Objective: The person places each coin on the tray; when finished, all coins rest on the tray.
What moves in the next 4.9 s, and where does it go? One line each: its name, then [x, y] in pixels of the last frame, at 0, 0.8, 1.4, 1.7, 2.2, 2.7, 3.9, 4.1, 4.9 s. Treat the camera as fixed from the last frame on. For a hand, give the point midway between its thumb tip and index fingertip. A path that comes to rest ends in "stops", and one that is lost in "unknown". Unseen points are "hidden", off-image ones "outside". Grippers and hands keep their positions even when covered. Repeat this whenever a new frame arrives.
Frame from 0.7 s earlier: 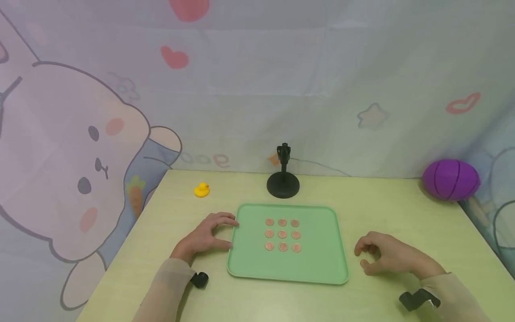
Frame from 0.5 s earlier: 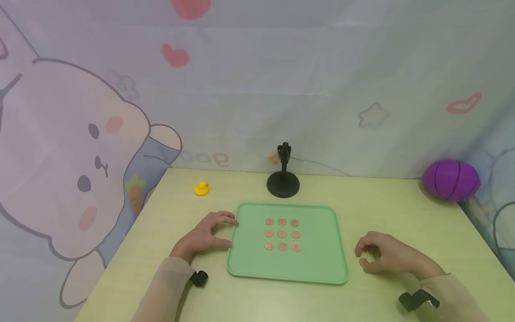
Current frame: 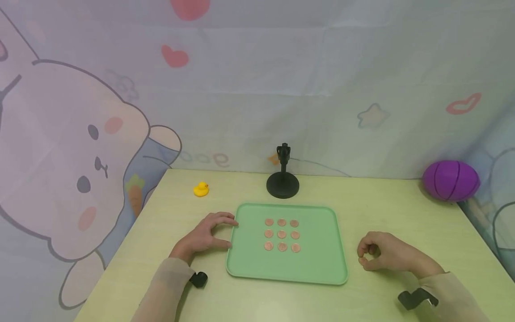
copper coin: hidden hidden hidden hidden [363, 260] [362, 258] [352, 243] [347, 238] [316, 242]
right hand: [352, 253] [353, 253] [355, 254] [355, 253] [354, 255] [354, 254] [342, 236] [337, 232] [309, 238]

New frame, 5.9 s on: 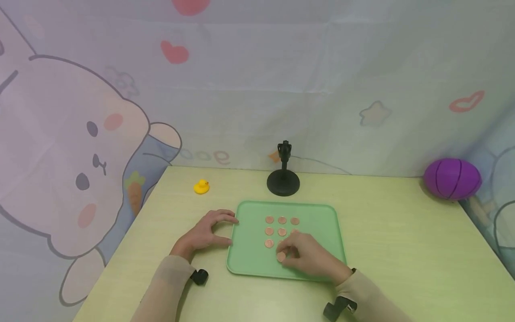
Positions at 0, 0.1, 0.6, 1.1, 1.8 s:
copper coin: [281, 257] [278, 257] [274, 259] [269, 258] [269, 258]
right hand: [278, 253] [278, 255] [271, 255] [268, 253] [290, 234]

